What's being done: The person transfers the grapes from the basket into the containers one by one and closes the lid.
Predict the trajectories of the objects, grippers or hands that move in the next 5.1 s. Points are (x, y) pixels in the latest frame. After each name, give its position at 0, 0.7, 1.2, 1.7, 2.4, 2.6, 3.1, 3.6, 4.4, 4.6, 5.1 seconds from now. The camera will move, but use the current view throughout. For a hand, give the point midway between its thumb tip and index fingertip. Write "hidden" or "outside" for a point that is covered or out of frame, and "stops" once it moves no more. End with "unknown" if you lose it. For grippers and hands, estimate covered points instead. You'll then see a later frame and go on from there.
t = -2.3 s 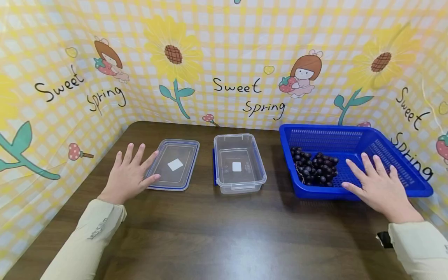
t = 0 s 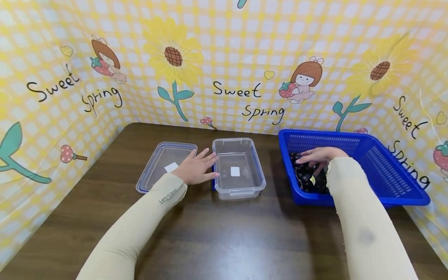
bunch of dark grapes: (302, 171) (302, 172) (301, 172) (302, 171) (306, 158) (308, 153) (299, 151) (271, 146) (236, 154) (232, 154) (229, 164)

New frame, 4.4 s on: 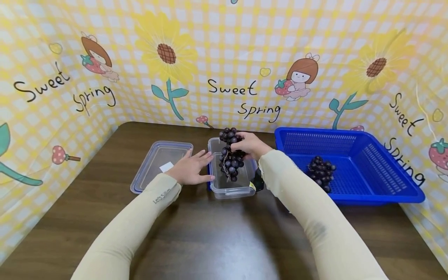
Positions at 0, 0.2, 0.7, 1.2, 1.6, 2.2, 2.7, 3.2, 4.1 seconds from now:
bunch of dark grapes: (232, 153) (227, 153) (224, 164) (224, 167) stops
right hand: (224, 142) (221, 142) (217, 154) (217, 161) (216, 162) (216, 162) (225, 156) (236, 155) (278, 153)

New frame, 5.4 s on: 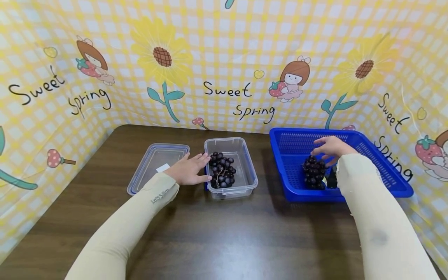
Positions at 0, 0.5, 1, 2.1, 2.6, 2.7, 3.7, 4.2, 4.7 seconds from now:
bunch of dark grapes: (314, 172) (314, 172) (315, 173) (311, 172) (311, 170) (310, 170) (309, 169) (314, 163) (319, 156)
right hand: (304, 148) (307, 153) (304, 157) (300, 164) stops

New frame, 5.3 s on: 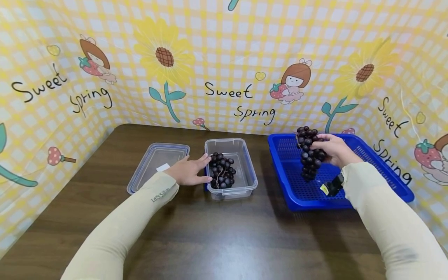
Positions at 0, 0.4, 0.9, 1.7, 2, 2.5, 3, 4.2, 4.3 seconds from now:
bunch of dark grapes: (310, 152) (297, 149) (279, 144) (247, 143) (243, 148) (239, 159) (236, 165) stops
right hand: (300, 142) (288, 138) (270, 133) (240, 133) (237, 140) (234, 154) (230, 160) (236, 161) (236, 161)

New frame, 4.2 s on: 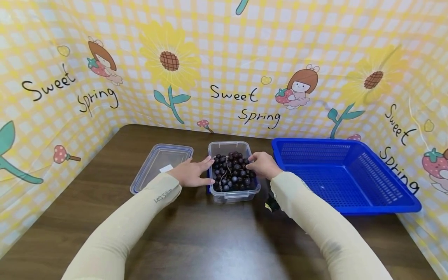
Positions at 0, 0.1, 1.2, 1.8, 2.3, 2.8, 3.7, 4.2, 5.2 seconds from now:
bunch of dark grapes: (241, 171) (241, 171) (249, 175) stops
clear plastic lid with blue rim: (164, 169) (164, 169) (164, 169) (164, 169) (165, 171) (165, 173) (168, 169) (183, 157) (224, 152)
left hand: (208, 169) (208, 169) (180, 163) (143, 162) (135, 161) (138, 171) (140, 173) (154, 162) (194, 156)
right hand: (240, 164) (240, 164) (207, 164) (178, 171) (176, 173) (176, 184) (187, 176) (202, 164) (241, 157)

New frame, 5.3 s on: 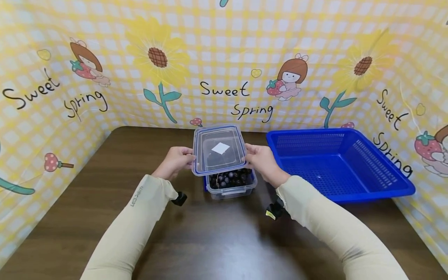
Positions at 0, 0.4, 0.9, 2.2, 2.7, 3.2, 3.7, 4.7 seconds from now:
clear plastic lid with blue rim: (219, 149) (220, 148) (218, 151) (229, 148) (227, 146) (226, 153) (227, 157) (229, 160)
left hand: (190, 155) (188, 153) (188, 147) (199, 146) (198, 145) (200, 155) (203, 160) (205, 160)
right hand: (237, 150) (236, 141) (238, 149) (240, 141) (238, 141) (238, 147) (240, 149) (240, 155)

